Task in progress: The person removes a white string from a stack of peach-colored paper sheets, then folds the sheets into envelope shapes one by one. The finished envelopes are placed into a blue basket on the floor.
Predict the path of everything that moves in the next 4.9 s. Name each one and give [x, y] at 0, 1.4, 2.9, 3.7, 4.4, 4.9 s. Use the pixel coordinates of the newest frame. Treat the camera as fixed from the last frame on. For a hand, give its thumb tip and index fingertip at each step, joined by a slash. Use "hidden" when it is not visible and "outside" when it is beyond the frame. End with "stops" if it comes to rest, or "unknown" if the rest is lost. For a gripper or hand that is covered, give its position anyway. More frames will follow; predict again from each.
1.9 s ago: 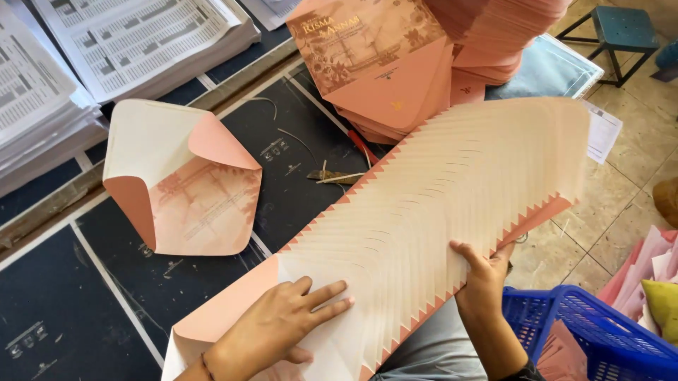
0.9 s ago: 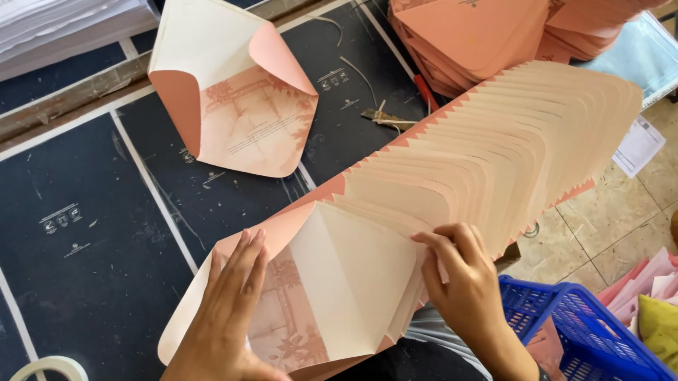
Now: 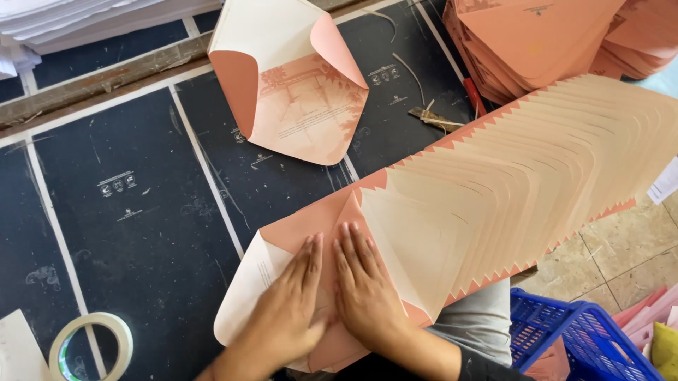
bundle of folded peach envelopes: [318, 286] [330, 281] [298, 324] [333, 287] [329, 294] [347, 285]
left hand: [332, 314]/[321, 243] [394, 290]/[381, 261] [361, 319]/[367, 289] [393, 299]/[386, 262] [362, 336]/[357, 290] [397, 293]/[386, 263]
right hand: [347, 279]/[336, 242] [457, 229]/[472, 235] [360, 286]/[342, 242] [447, 239]/[444, 207] [367, 270]/[350, 233] [431, 242]/[412, 218]

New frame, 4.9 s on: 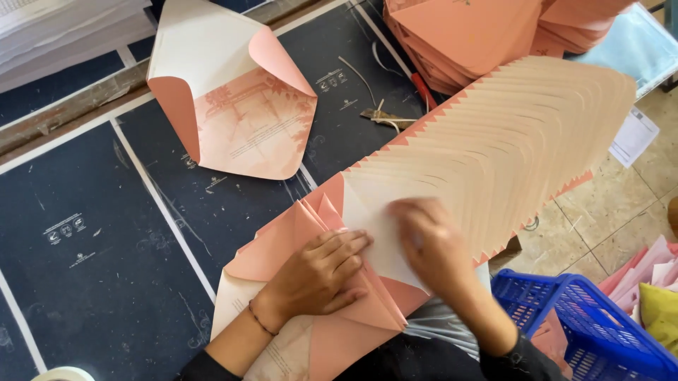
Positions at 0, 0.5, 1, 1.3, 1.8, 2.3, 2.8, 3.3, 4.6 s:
bundle of folded peach envelopes: [318, 291] [320, 287] [333, 279] [337, 270] [331, 277] [340, 260] [341, 266] [349, 265] [353, 257]
left hand: [368, 293]/[357, 263] [372, 283]/[363, 263] [370, 283]/[366, 254] [390, 264]/[381, 235] [369, 290]/[363, 257] [394, 253]/[388, 235] [392, 260]/[383, 247] [398, 263]/[392, 241] [413, 255]/[405, 229]
right hand: [405, 235]/[383, 213] [401, 222]/[389, 218] [341, 261]/[333, 232] [464, 201]/[446, 179] [384, 224]/[359, 192] [450, 200]/[429, 178] [397, 212]/[374, 183] [387, 225]/[367, 212] [492, 186]/[465, 181]

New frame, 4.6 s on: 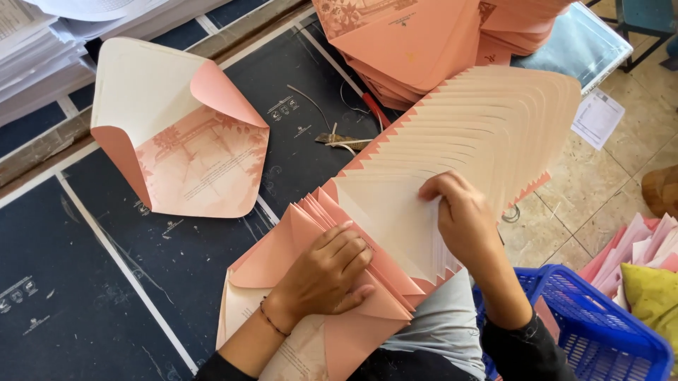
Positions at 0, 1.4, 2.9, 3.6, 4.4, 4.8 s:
bundle of folded peach envelopes: [318, 291] [333, 293] [343, 276] [346, 278] [354, 276] [362, 265]
left hand: [376, 284]/[370, 255] [380, 317]/[375, 268] [402, 281]/[396, 238] [406, 280]/[397, 243] [400, 291]/[399, 258] [415, 266]/[411, 236]
right hand: [454, 200]/[427, 197] [352, 246]/[331, 223] [427, 196]/[417, 183] [455, 200]/[438, 203] [356, 244]/[349, 208] [487, 190]/[459, 165]

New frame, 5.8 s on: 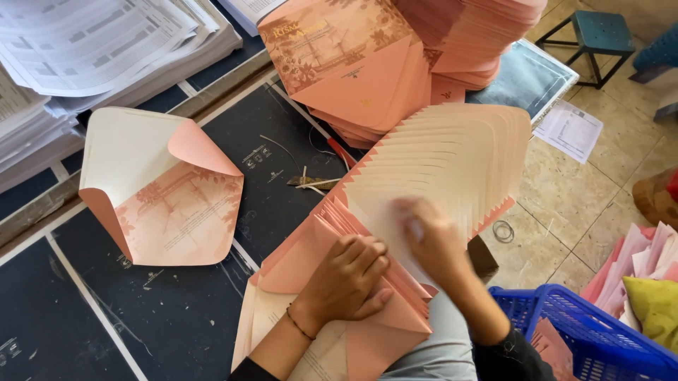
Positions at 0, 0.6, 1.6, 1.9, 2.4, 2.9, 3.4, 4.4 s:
bundle of folded peach envelopes: [339, 296] [342, 287] [332, 292] [334, 291] [338, 288] [339, 289] [343, 283] [341, 284]
left hand: [390, 290]/[383, 265] [395, 285]/[398, 256] [383, 280]/[374, 268] [368, 298]/[373, 272] [393, 276]/[393, 246] [384, 309]/[383, 270] [402, 269]/[394, 240] [383, 286]/[385, 259]
right hand: [397, 227]/[392, 208] [459, 204]/[431, 189] [404, 216]/[357, 201] [351, 252]/[335, 228] [452, 200]/[431, 187] [372, 247]/[342, 220] [452, 194]/[432, 184] [355, 247]/[346, 220]

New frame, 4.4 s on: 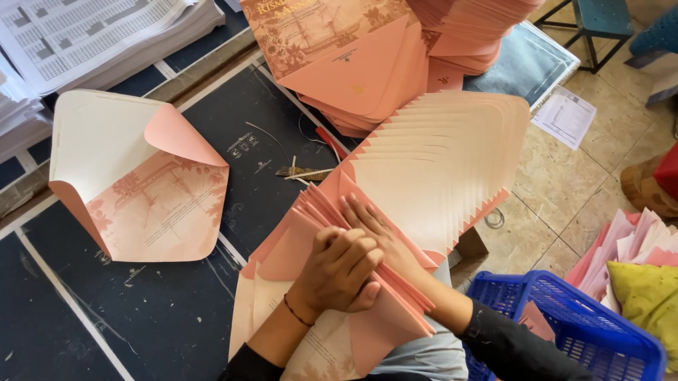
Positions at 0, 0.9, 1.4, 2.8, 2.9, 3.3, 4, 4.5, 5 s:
fanned stack of peach envelope sheets: [440, 166] [433, 171] [398, 204] [408, 193] stops
bundle of folded peach envelopes: [334, 280] [329, 289] [288, 333] [301, 320] [296, 324] [298, 325] [295, 324] [293, 320] [307, 310]
left hand: [377, 285]/[379, 256] [389, 260]/[388, 236] [347, 304]/[349, 272] [346, 289]/[345, 277] [358, 289]/[353, 266] [358, 289]/[355, 270] [354, 288]/[344, 278] [318, 324]/[328, 298] [368, 286]/[364, 253]
right hand: [348, 240]/[339, 212] [498, 190]/[512, 180] [501, 206]/[491, 190] [354, 257]/[339, 245] [385, 224]/[375, 221] [429, 215]/[407, 197] [387, 232]/[369, 237] [323, 283]/[306, 251] [426, 209]/[405, 194]

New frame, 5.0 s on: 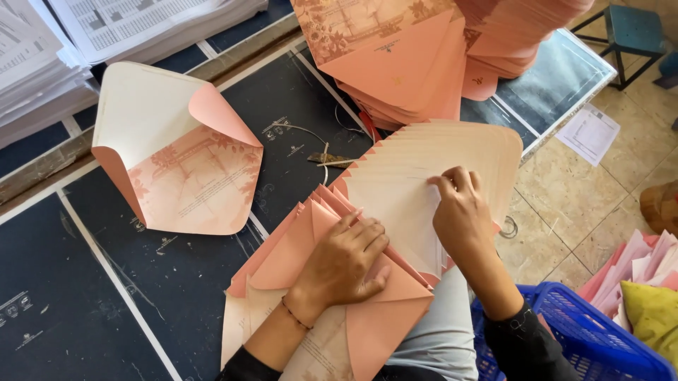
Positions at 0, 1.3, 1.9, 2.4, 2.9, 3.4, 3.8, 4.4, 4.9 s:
bundle of folded peach envelopes: [328, 286] [322, 286] [333, 289] [334, 280] [336, 281] [339, 274] [340, 266] [345, 264] [346, 262]
left hand: [390, 268]/[387, 236] [384, 258]/[381, 241] [368, 267]/[377, 249] [388, 259]/[389, 235] [389, 260]/[386, 245] [378, 258]/[386, 240] [389, 252]/[399, 225] [396, 252]/[394, 233] [397, 239]/[394, 227]
right hand: [449, 200]/[429, 184] [424, 221]/[408, 220] [353, 244]/[339, 222] [460, 182]/[430, 175] [411, 207]/[382, 192] [370, 232]/[360, 209] [461, 176]/[437, 171] [407, 201]/[382, 175] [396, 218]/[380, 210]

